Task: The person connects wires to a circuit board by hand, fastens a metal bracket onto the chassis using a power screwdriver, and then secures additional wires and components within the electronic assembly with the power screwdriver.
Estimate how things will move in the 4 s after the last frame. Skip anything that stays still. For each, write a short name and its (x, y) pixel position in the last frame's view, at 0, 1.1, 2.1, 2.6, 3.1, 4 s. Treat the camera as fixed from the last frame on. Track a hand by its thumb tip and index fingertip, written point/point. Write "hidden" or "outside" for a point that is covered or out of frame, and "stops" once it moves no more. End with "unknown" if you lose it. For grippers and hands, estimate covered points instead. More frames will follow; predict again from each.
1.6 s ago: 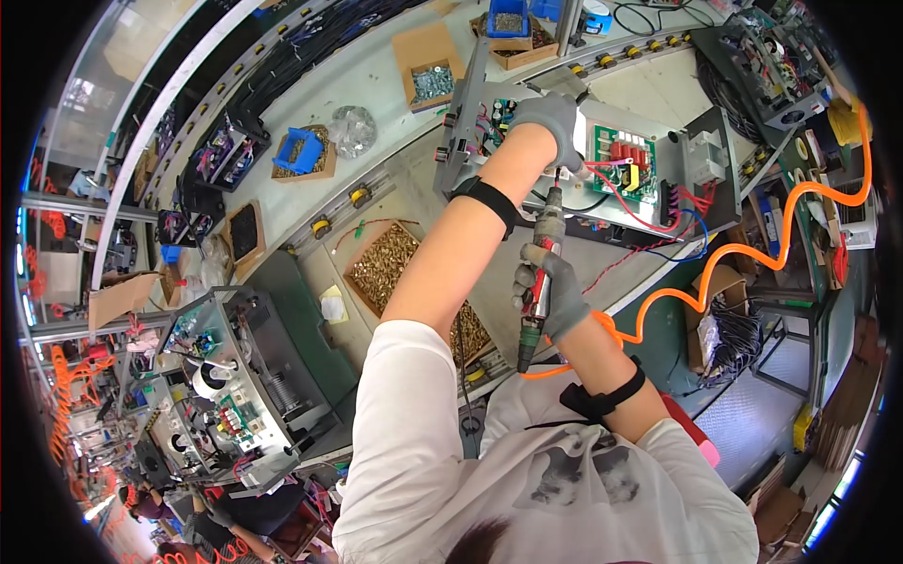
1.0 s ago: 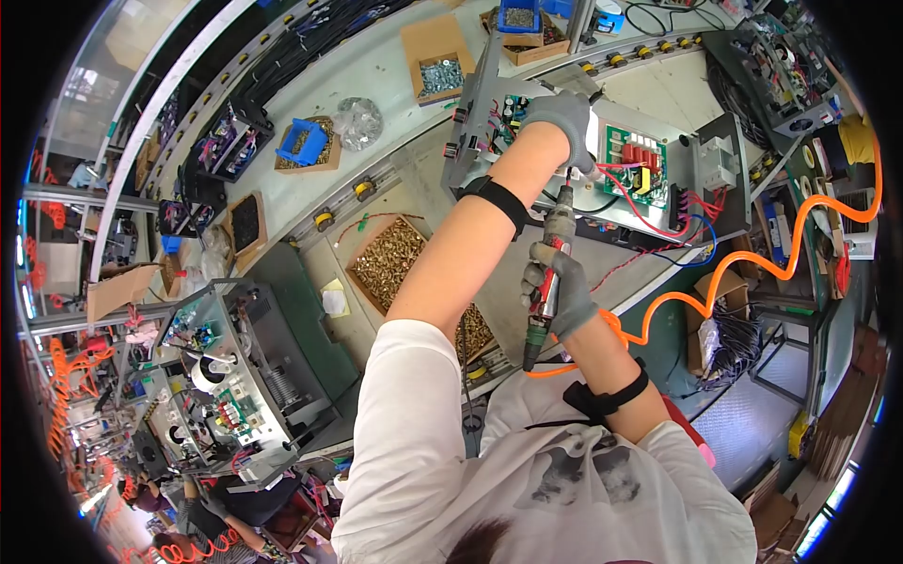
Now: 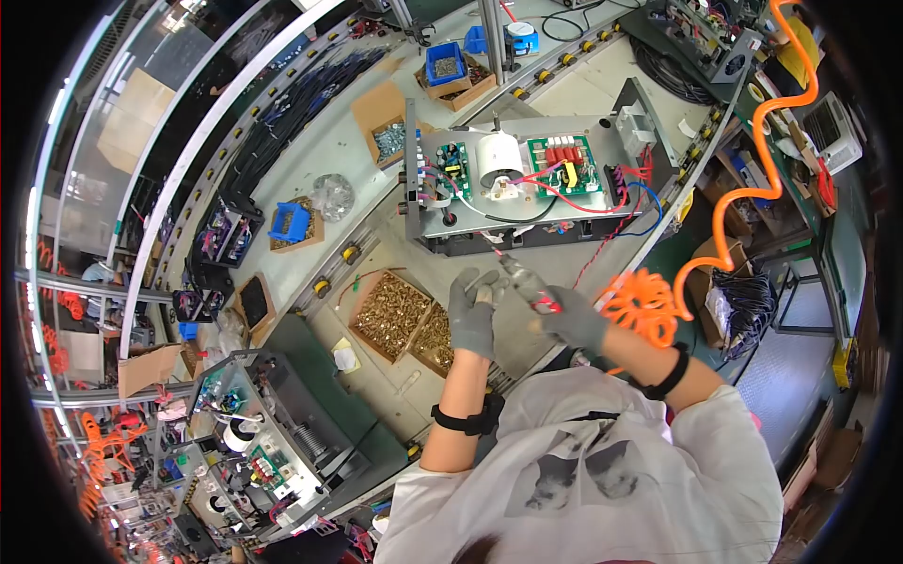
red and grey power screwdriver: (532, 288) (633, 323) (736, 222) (698, 100) (616, 60) (585, 80)
long blue wire: (659, 211) (659, 211) (653, 214) (626, 235) (676, 80) (638, 65)
small brass screw: hidden (563, 307) (692, 165) (645, 71) (554, 87) (536, 113)
left hand: (488, 284)/(483, 267) (552, 294)/(558, 300) (616, 232)/(626, 232) (537, 305)/(538, 302) (583, 130)/(579, 139) (554, 148)/(560, 142)
right hand: (536, 323)/(536, 306) (643, 354)/(644, 318) (735, 261)/(732, 228) (711, 122)/(702, 102) (640, 71)/(614, 51) (609, 81)/(581, 68)

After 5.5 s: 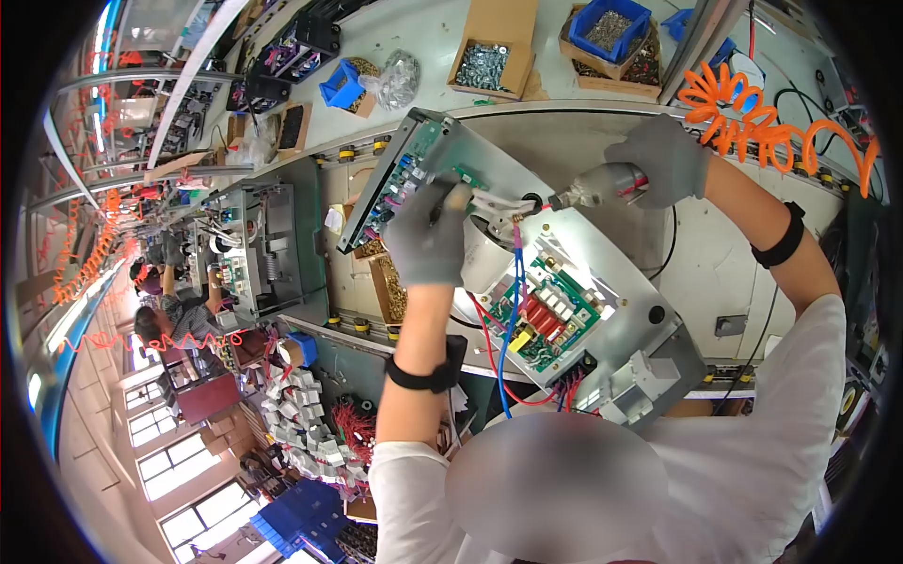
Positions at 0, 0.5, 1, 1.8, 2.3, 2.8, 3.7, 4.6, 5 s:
red and grey power screwdriver: (611, 183) (590, 181) (568, 164) (575, 160) (659, 129) (543, 480) (414, 494) (422, 493) (450, 504)
long blue wire: (505, 345) (504, 338) (577, 340) (594, 334) (576, 360) (552, 374) stops
left hand: (455, 188)/(446, 183) (492, 212)/(464, 208) (567, 271)/(551, 274) (568, 279)/(546, 273) (539, 313)/(506, 276) (459, 498)/(467, 454) (405, 299)/(406, 286) (411, 308)/(423, 303) (491, 297)/(497, 304)
right hand: (639, 192)/(615, 164) (621, 187)/(601, 163) (598, 158)/(577, 142) (606, 154)/(576, 134) (699, 145)/(682, 110) (599, 476)/(642, 487) (402, 489)/(427, 488) (409, 485)/(437, 483) (432, 488)/(456, 489)

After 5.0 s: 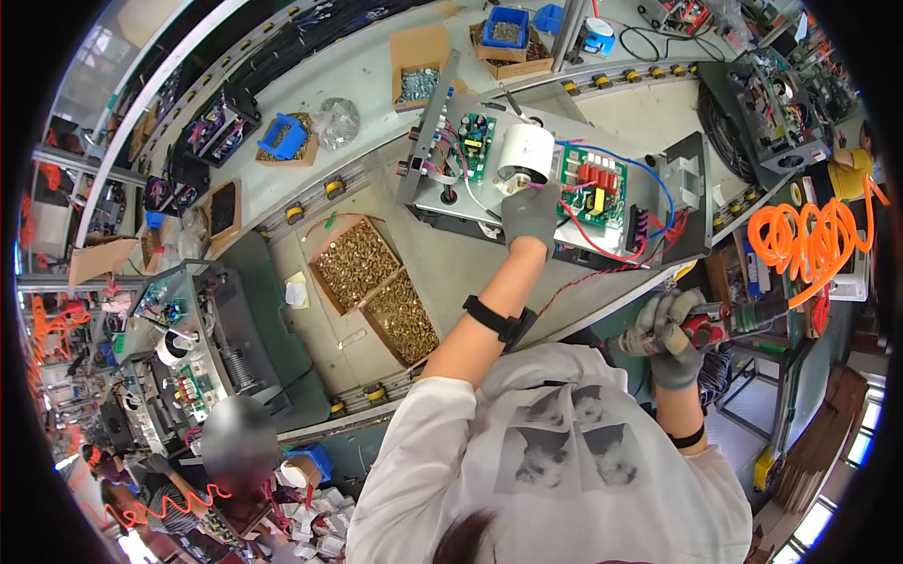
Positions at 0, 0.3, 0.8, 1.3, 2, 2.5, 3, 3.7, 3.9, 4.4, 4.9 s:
red and grey power screwdriver: (691, 331) (694, 330) (734, 276) (720, 262) (710, 252) (727, 235) (716, 190) (701, 153) (686, 139) (648, 116) (640, 125)
left hand: (555, 180)/(553, 201) (542, 204)/(541, 209) (569, 253)/(583, 257) (571, 251)/(581, 256) (535, 186)/(534, 199) (589, 190)/(584, 174) (570, 190)/(566, 176) (556, 186)/(567, 166) (560, 171)/(566, 160) (559, 178)/(569, 168) (556, 178)/(562, 173)
right hand: (665, 337)/(676, 323) (677, 331)/(683, 316) (746, 269)/(746, 251) (721, 257)/(724, 237) (706, 244)/(708, 231) (720, 221)/(722, 211) (703, 170)/(708, 160) (678, 135)/(681, 125) (658, 124)/(660, 116) (605, 120)/(611, 105) (589, 131)/(597, 113)

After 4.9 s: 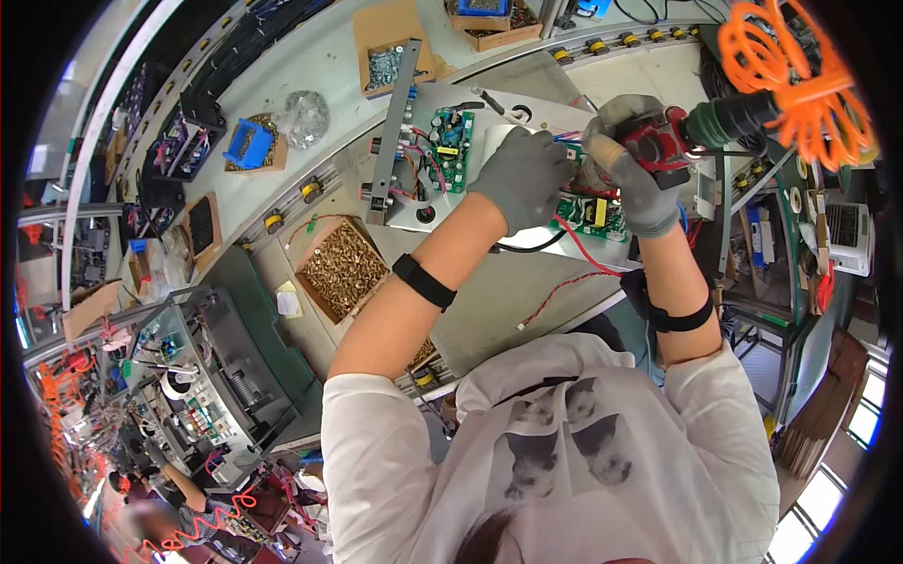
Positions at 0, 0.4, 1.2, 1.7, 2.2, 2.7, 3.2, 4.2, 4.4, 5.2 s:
red and grey power screwdriver: (660, 141) (651, 140) (715, 198) (714, 273) (737, 284) (762, 257) (730, 204) (679, 161) (665, 150) (642, 125)
left hand: (551, 188)/(558, 180) (552, 189)/(557, 178) (526, 237)/(519, 211) (532, 236)/(555, 246) (560, 239)/(583, 230) (551, 149)/(555, 135) (565, 161)/(571, 152) (555, 164)/(561, 146) (552, 154)/(562, 145) (554, 173)/(556, 148)
right hand: (593, 145)/(604, 122) (589, 145)/(602, 123) (670, 166)/(691, 141) (706, 264)/(721, 229) (748, 277)/(761, 245) (758, 250)/(768, 225) (706, 178)/(722, 162) (625, 144)/(646, 119) (602, 145)/(617, 116) (592, 123)/(608, 98)

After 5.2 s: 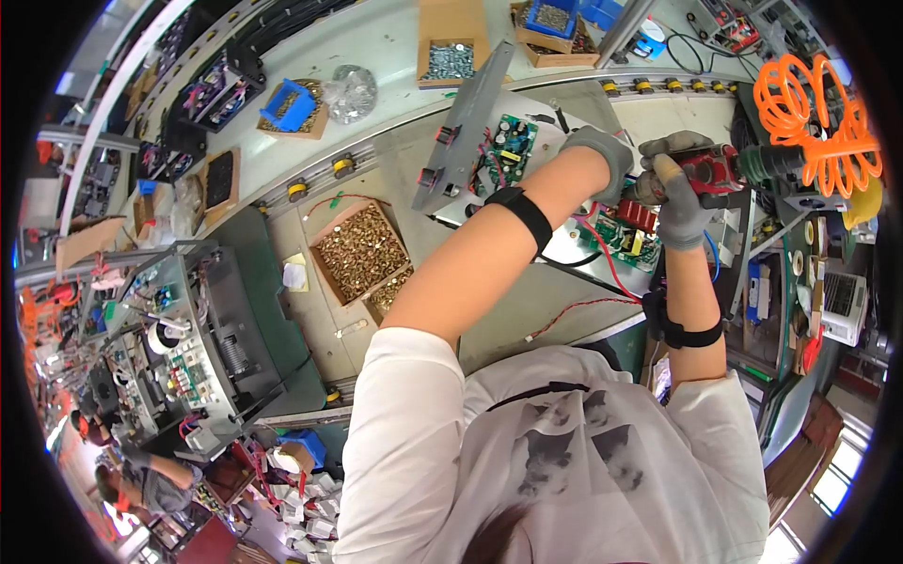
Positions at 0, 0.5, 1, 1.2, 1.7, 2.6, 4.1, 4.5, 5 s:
red and grey power screwdriver: (700, 173) (755, 346) (777, 290) (767, 241) (716, 330) (692, 352) (657, 264) stops
metal chassis with circuit boards: (586, 195) (586, 195) (586, 195) (594, 204) (553, 185) (570, 202) stops
black cable with red leads: hidden hidden hidden hidden (702, 240) (702, 240) (627, 364) (537, 317) (551, 340)
left hand: (603, 198)/(607, 175) (354, 271)/(353, 269) (486, 277)/(426, 258) (507, 192)/(426, 176) (501, 93)/(477, 55) (522, 342)/(517, 358) (600, 370)/(598, 355) (533, 339)/(518, 316) (525, 331)/(504, 308)
right hand: (659, 162)/(676, 144) (745, 362)/(756, 340) (763, 302)/(781, 272) (761, 256)/(764, 212) (709, 371)/(707, 317) (695, 365)/(703, 324) (653, 275)/(633, 273) (513, 296)/(507, 282) (490, 297)/(480, 294)

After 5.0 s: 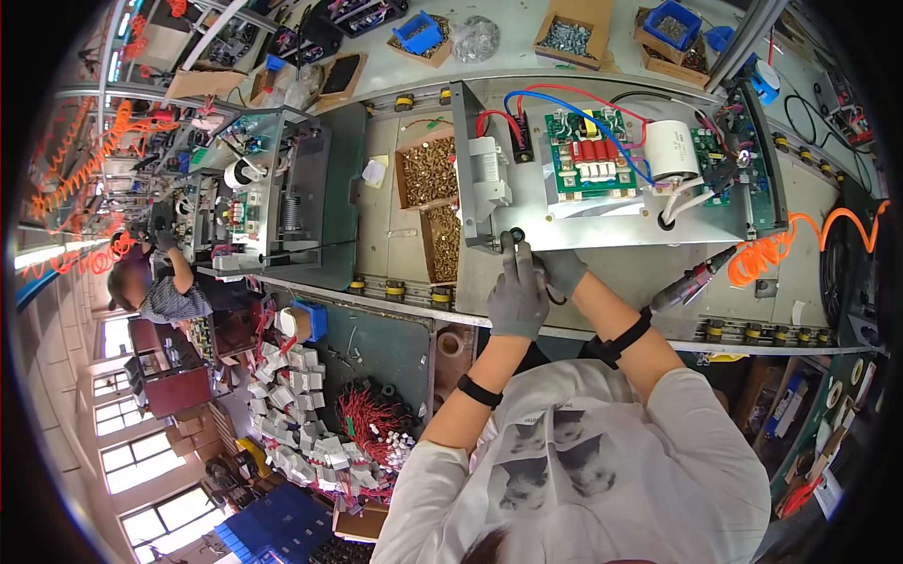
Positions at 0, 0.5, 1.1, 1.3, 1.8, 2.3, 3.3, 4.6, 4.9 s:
black cable with red leads: (552, 293) (552, 290) (547, 282) (544, 278) (546, 277) (543, 280) (519, 236) (618, 159) (643, 161)
left hand: (535, 278)/(523, 244) (538, 275)/(522, 243) (546, 278)/(523, 246) (548, 282)/(527, 245) (545, 281)/(529, 247) (548, 288)/(528, 247) (531, 288)/(522, 247) (566, 262)/(560, 260) (578, 214)/(554, 178)
right hand: (520, 238)/(514, 234) (521, 236)/(512, 235) (525, 226)/(517, 231) (533, 224)/(521, 229) (534, 229)/(521, 231) (532, 232)/(527, 226) (532, 228)/(523, 215) (779, 124)/(771, 106) (757, 136)/(756, 119)

